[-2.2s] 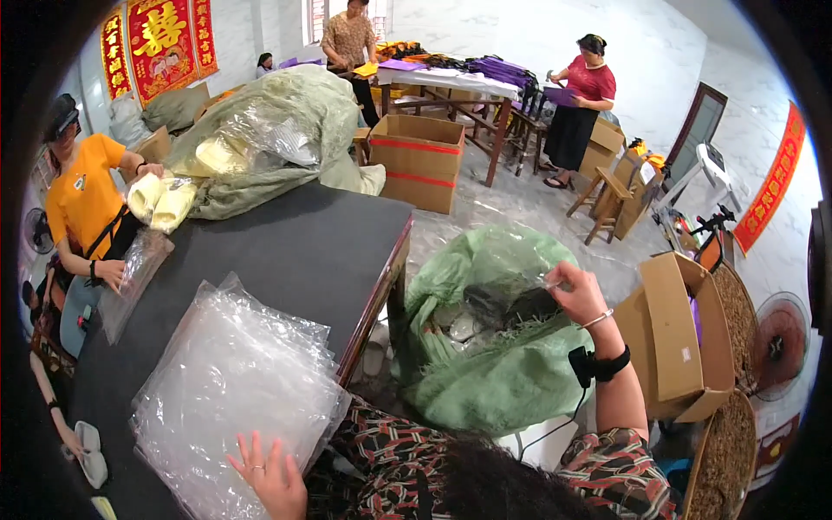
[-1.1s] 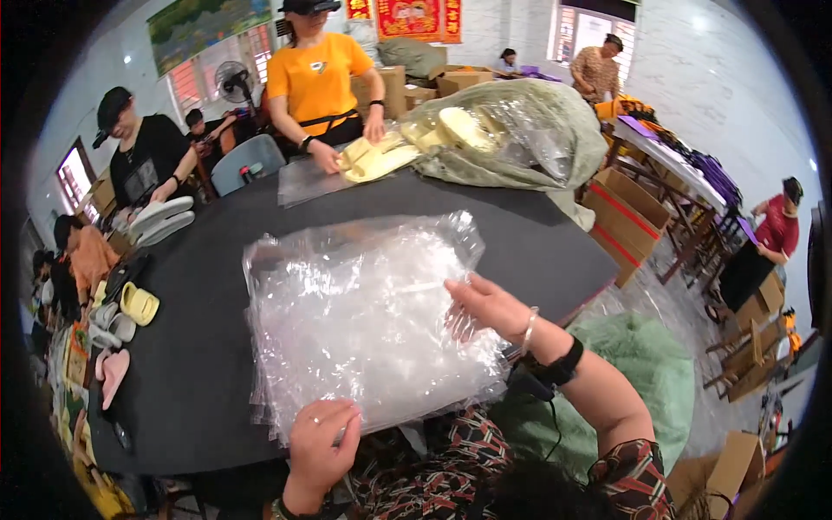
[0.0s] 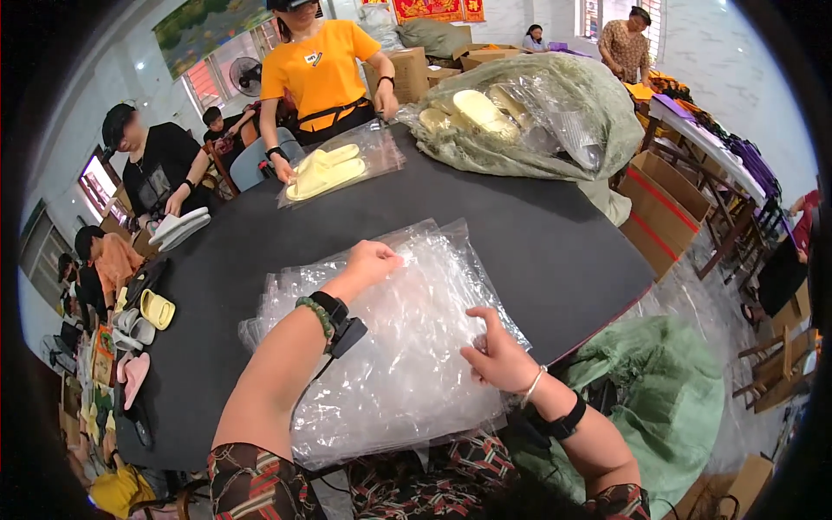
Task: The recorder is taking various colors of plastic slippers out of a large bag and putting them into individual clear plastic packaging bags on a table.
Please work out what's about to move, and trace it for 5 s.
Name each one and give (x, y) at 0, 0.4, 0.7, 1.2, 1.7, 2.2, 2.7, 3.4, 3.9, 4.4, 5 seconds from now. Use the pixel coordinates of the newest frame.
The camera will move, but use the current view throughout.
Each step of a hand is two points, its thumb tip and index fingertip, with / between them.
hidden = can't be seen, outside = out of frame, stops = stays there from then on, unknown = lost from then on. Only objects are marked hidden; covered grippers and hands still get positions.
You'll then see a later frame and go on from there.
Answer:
green woven sack: (637, 403) (637, 403) (637, 403) (637, 403) (637, 403) (637, 403) (637, 403) (637, 403) (617, 416) hidden hidden
left hand: (402, 259)/(395, 262) (412, 260)/(408, 259) (419, 289)/(410, 249) (343, 388)/(335, 337) (360, 380)/(360, 328) (352, 371)/(358, 327) (379, 433)/(378, 386) (394, 440)/(389, 393) (416, 465)/(403, 408) (426, 453)/(412, 396) (428, 481)/(415, 421)
right hand: (458, 356)/(470, 319) (468, 377)/(475, 315) (463, 356)/(435, 273) (470, 325)/(463, 262) (452, 422)/(423, 344) (431, 397)/(402, 317) (439, 402)/(406, 322) (752, 274)/(760, 259) (605, 397)/(606, 392) (515, 330)/(512, 320) (490, 259)/(480, 239)

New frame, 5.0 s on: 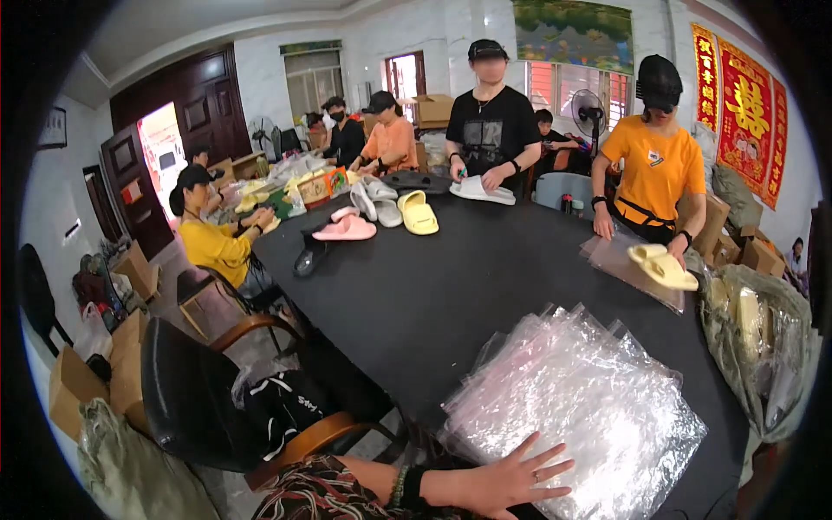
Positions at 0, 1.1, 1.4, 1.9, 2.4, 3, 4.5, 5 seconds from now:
black slipper: hidden (617, 393) (607, 436) (606, 443) (626, 339) (641, 277) (550, 367) (645, 403)
black slipper: hidden (720, 359) (682, 374) (657, 324) (538, 212) (450, 276) (540, 434) (593, 418)
left hand: outside/(570, 492) (484, 458)/(506, 414) (573, 396)/(605, 252) (622, 336)/(643, 264) (477, 289)/(486, 258) (481, 339)/(503, 317) (501, 450)/(513, 420) (507, 466)/(526, 421)
right hand: (680, 433)/(687, 413) (625, 441)/(599, 421) (585, 452)/(574, 440) (600, 404)/(574, 395) (623, 362)/(613, 301) (632, 334)/(613, 285) (563, 407)/(563, 354) (629, 408)/(633, 377)

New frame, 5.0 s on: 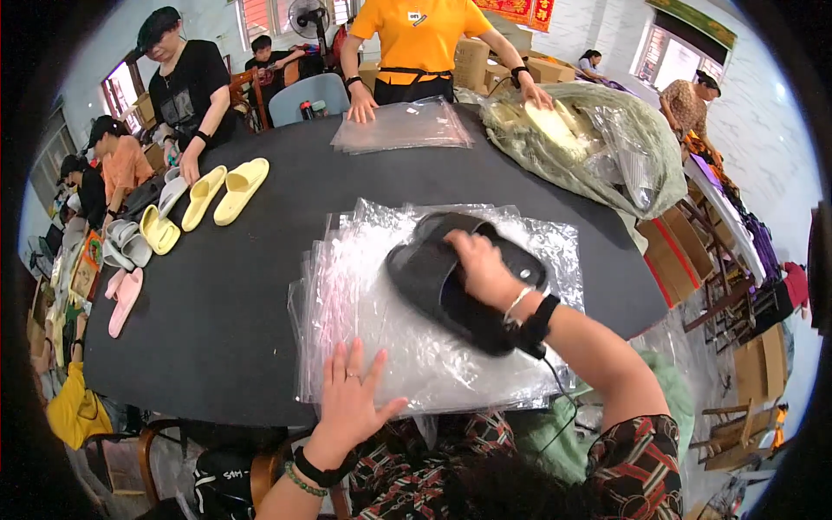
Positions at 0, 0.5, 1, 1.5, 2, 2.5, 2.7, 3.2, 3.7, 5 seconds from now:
black slipper: (487, 250) (479, 299) (539, 290) (333, 342) (356, 322) (209, 314) (144, 289) (136, 322) (136, 322) hidden
black slipper: (445, 296) (471, 355) (509, 230) (396, 302) (407, 295) (206, 242) (129, 251) (132, 278) (132, 278) hidden
left hand: (403, 402)/(381, 353) (405, 397)/(385, 350) (407, 394)/(384, 343) (335, 356)/(318, 322) (393, 329)/(388, 293) (193, 270)/(177, 257) (125, 261)/(102, 248) (461, 443)/(471, 381) (439, 408)/(441, 356) (411, 381)/(405, 333)
right hand: (473, 268)/(455, 239) (512, 325)/(485, 292) (544, 268)/(504, 239) (489, 316)/(473, 278) (498, 384)/(496, 335) (503, 381)/(496, 332) (505, 383)/(497, 333) (505, 390)/(499, 339) (557, 315)/(582, 283) (452, 360)/(446, 308)

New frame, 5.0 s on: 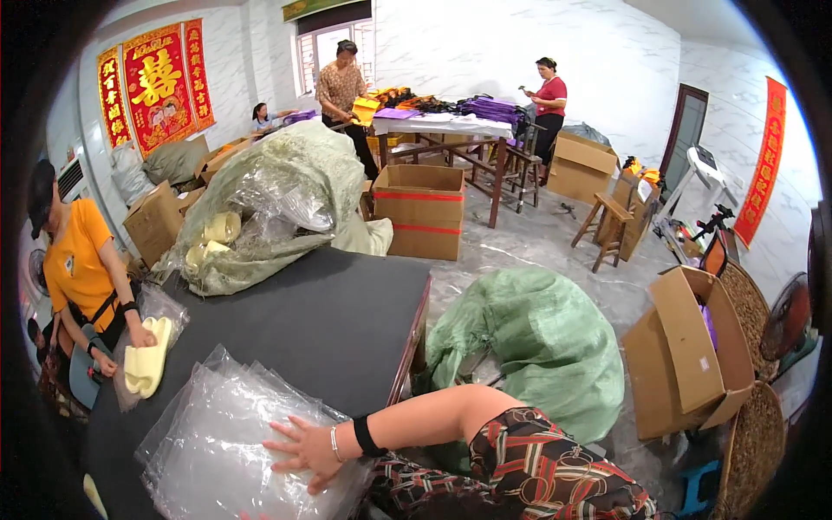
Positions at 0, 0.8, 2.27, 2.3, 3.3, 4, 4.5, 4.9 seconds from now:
white slippers in clear bag: hidden (488, 368) (478, 391) (477, 392) (500, 385) (384, 355) (239, 493) (241, 496)
left hand: outside/(265, 518) outside/(290, 508) outside outside outside/(280, 518) outside outside outside
right hand: (318, 495)/(276, 467) (448, 374)/(443, 370) (494, 373)/(515, 387) (498, 373)/(517, 385) (528, 372)/(522, 372) (445, 363)/(420, 351) (277, 507)/(276, 510) (306, 515)/outside

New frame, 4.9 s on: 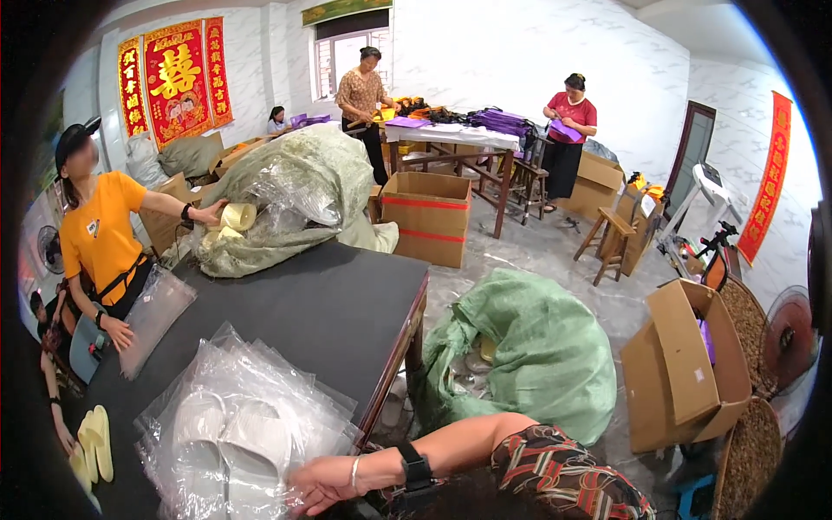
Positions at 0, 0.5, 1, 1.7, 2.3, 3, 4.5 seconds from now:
white slippers in clear bag: (231, 455) (241, 460) (244, 470) (247, 472) (250, 471) (257, 460) (261, 453)
left hand: outside/(215, 519) outside outside outside/(191, 509) outside (236, 402)/(231, 402) (215, 397)/(217, 393)
right hand: (291, 483)/(287, 490) (310, 505)/(305, 509) (286, 387)/(282, 373) (297, 416)/(302, 410) (307, 412)/(312, 411) (308, 418)/(312, 412) (316, 415)/(328, 419)

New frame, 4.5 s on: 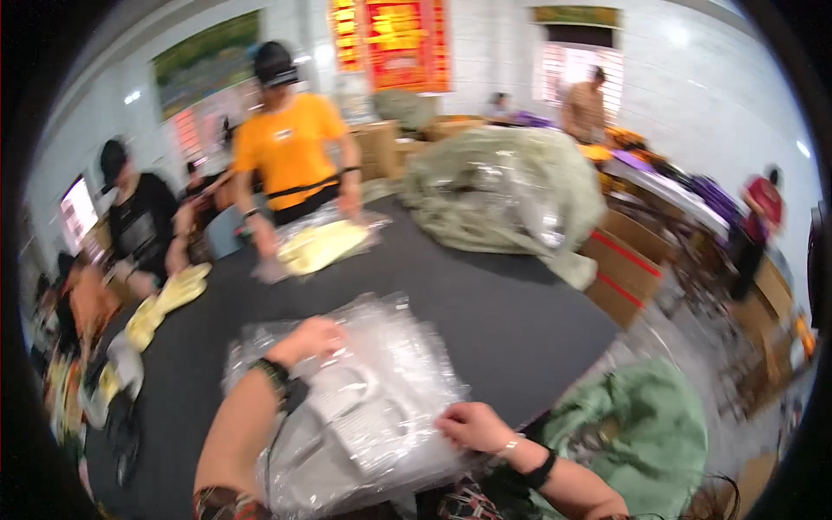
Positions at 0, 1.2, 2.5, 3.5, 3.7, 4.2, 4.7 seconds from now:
white slippers in clear bag: (351, 422) (348, 410) (341, 430) (341, 423) (342, 412) (338, 421) (333, 419)
left hand: (336, 347)/(340, 343) (316, 344)/(322, 335) (339, 332)/(346, 318) (213, 431)/(230, 433) (205, 410)/(219, 401) (278, 477)/(278, 474) (248, 516)/(260, 496)
right hand: (433, 423)/(440, 429) (427, 431)/(430, 449) (382, 358)/(391, 361) (376, 349)/(382, 350) (381, 338)/(387, 339) (408, 363)/(408, 348) (409, 365)/(406, 344)

